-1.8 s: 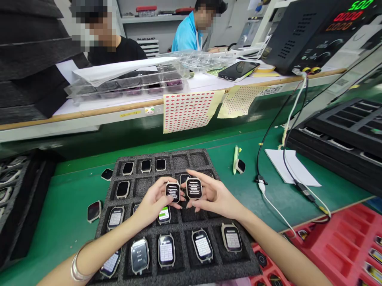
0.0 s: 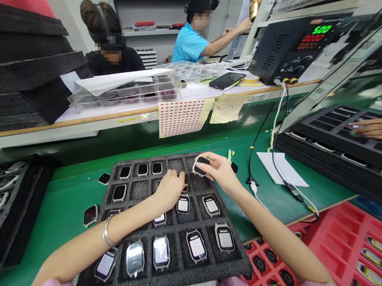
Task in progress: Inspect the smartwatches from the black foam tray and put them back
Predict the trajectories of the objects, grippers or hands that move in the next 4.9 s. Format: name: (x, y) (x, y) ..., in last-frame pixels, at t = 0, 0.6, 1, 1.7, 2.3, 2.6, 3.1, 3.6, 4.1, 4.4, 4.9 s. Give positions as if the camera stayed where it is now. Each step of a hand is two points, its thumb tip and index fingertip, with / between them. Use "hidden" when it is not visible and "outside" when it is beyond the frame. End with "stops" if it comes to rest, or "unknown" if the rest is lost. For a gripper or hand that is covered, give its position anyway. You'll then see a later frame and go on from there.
silver square smartwatch: (201, 165) (185, 157) (182, 170) (184, 176) (183, 177) (184, 175) (184, 178) (184, 178) (184, 178) (184, 178) (187, 175)
silver square smartwatch: (184, 185) (165, 172) (163, 171) (164, 183) (163, 180) (163, 177) (163, 182) (163, 182) (162, 180) (161, 179) (164, 175)
left hand: (187, 182)/(186, 183) (168, 166)/(171, 165) (169, 170)/(170, 164) (171, 186)/(173, 174) (170, 183)/(171, 171) (171, 182)/(171, 169) (170, 184)/(172, 174) (169, 184)/(172, 173) (168, 182)/(170, 171) (168, 182)/(168, 168) (165, 179)/(167, 164)
right hand: (196, 163)/(197, 161) (186, 157)/(182, 144) (186, 170)/(177, 158) (188, 175)/(176, 164) (187, 176)/(176, 165) (186, 170)/(177, 160) (188, 176)/(176, 164) (188, 177)/(177, 166) (188, 177)/(177, 167) (188, 176)/(177, 167) (187, 171)/(179, 160)

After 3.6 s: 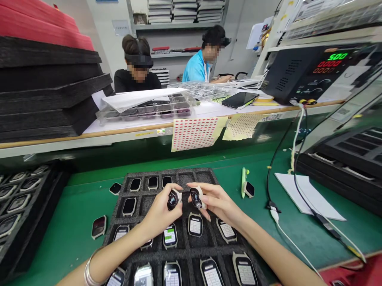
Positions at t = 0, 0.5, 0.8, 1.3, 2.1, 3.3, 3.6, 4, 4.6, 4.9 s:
left hand: (180, 203)/(182, 190) (178, 200)/(180, 188) (179, 200)/(179, 185) (175, 196)/(178, 180) (180, 198)/(178, 186) (177, 203)/(180, 191) (176, 202)/(179, 190) (175, 202)/(178, 191) (175, 201)/(177, 189) (177, 201)/(178, 188)

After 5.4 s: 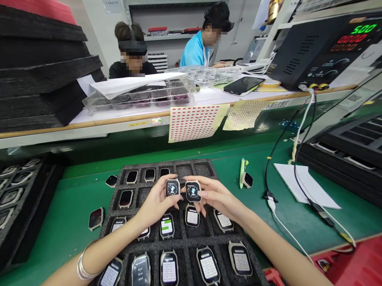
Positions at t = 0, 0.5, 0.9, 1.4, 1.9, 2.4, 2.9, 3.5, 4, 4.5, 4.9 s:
silver square smartwatch: (193, 191) (195, 187) (197, 188) (208, 189) (215, 192) (215, 205) (215, 205) (215, 205) (215, 205) hidden hidden
silver square smartwatch: (173, 188) (174, 190) (175, 192) (176, 190) (178, 193) (183, 188) (169, 186) (147, 198) (150, 196) (151, 200) (152, 203)
silver square smartwatch: hidden hidden hidden hidden hidden hidden (171, 214) (185, 186) (174, 191) (174, 193) (174, 198)
left hand: (180, 194)/(177, 176) (176, 192)/(179, 178) (177, 194)/(180, 179) (181, 190)/(181, 179) (186, 197)/(184, 181) (189, 197)/(190, 177) (181, 196)/(171, 172) (162, 202)/(151, 184) (161, 196)/(156, 184) (160, 202)/(158, 187) (160, 207)/(160, 193)
right hand: (197, 192)/(186, 178) (197, 188)/(188, 171) (195, 190)/(188, 174) (208, 199)/(201, 180) (214, 190)/(208, 179) (196, 216)/(190, 210) (184, 217)/(178, 215) (184, 179)/(180, 178) (175, 195)/(167, 176) (179, 192)/(168, 178) (178, 197)/(167, 183)

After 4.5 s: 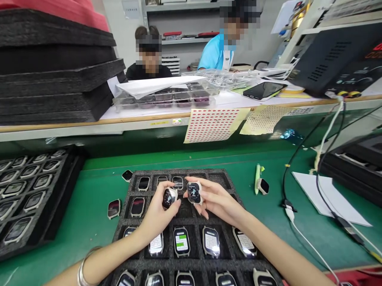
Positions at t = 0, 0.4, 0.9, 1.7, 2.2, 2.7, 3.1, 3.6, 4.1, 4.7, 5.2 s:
silver square smartwatch: (169, 198) (171, 200) (172, 201) (172, 201) (170, 201) (172, 197) (174, 195) (175, 197) (174, 197) (177, 197) (180, 200)
silver square smartwatch: (194, 192) (194, 197) (195, 198) (195, 199) (197, 198) (194, 200) (197, 197) (198, 199) (200, 198) (201, 195) (200, 192)
left hand: (178, 200)/(175, 186) (178, 205)/(178, 191) (178, 204)/(179, 192) (178, 204)/(179, 192) (176, 204)/(177, 191) (182, 203)/(178, 184) (175, 201)/(176, 184) (177, 200)/(177, 187) (181, 195)/(177, 187) (181, 198)/(180, 186) (187, 210)/(186, 193)
right hand: (199, 191)/(187, 177) (199, 196)/(186, 182) (199, 198)/(186, 183) (199, 199)/(186, 183) (201, 198)/(188, 183) (199, 197)/(185, 185) (198, 197)/(188, 179) (195, 197)/(188, 180) (200, 191)/(189, 179) (203, 185)/(192, 177) (204, 183)/(193, 174)

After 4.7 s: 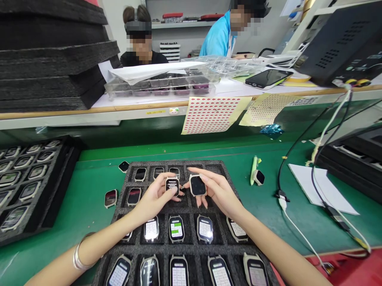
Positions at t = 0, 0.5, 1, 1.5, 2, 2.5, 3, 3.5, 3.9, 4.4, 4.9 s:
silver square smartwatch: (172, 187) (176, 189) (174, 197) stops
silver square smartwatch: (198, 185) (196, 182) (190, 185) (179, 176) (184, 181) (185, 185) (185, 190) stops
silver square smartwatch: (134, 195) (134, 195) (137, 197) (146, 185) (161, 184) (164, 189) (163, 191) (163, 191) (163, 191) (161, 190) (163, 185)
left hand: (177, 188)/(176, 177) (183, 199)/(183, 183) (139, 189)/(137, 189) (152, 174)/(157, 170) (172, 186)/(171, 171) (172, 193)/(174, 176) (172, 194)/(175, 177) (173, 194)/(176, 178) (172, 194)/(175, 177) (171, 192)/(173, 176) (175, 192)/(172, 172)
right hand: (199, 175)/(189, 168) (201, 174)/(190, 164) (192, 183)/(183, 168) (183, 174)/(174, 161) (189, 179)/(179, 167) (189, 182)/(178, 170) (190, 188)/(177, 174) (189, 189)/(178, 176) (189, 189)/(178, 174) (189, 189)/(178, 175) (191, 186)/(177, 174)

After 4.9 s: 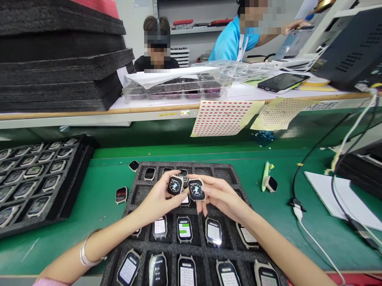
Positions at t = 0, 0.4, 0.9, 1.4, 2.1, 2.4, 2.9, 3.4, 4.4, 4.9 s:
silver square smartwatch: (175, 185) (173, 185) (175, 188) (171, 193) (171, 192) (171, 193) (170, 193) (170, 194) (176, 193) (176, 191)
left hand: (185, 193)/(182, 173) (175, 186)/(178, 174) (178, 189)/(181, 178) (178, 196)/(180, 184) (178, 196)/(182, 184) (178, 198)/(182, 187) (176, 196)/(180, 187) (176, 196)/(179, 186) (185, 206)/(184, 182) (177, 194)/(183, 178)
right hand: (202, 187)/(188, 175) (200, 184)/(191, 169) (200, 187)/(191, 170) (199, 194)/(188, 177) (202, 194)/(190, 177) (201, 194)/(189, 179) (201, 196)/(189, 180) (201, 194)/(189, 180) (202, 187)/(191, 176) (201, 189)/(191, 170)

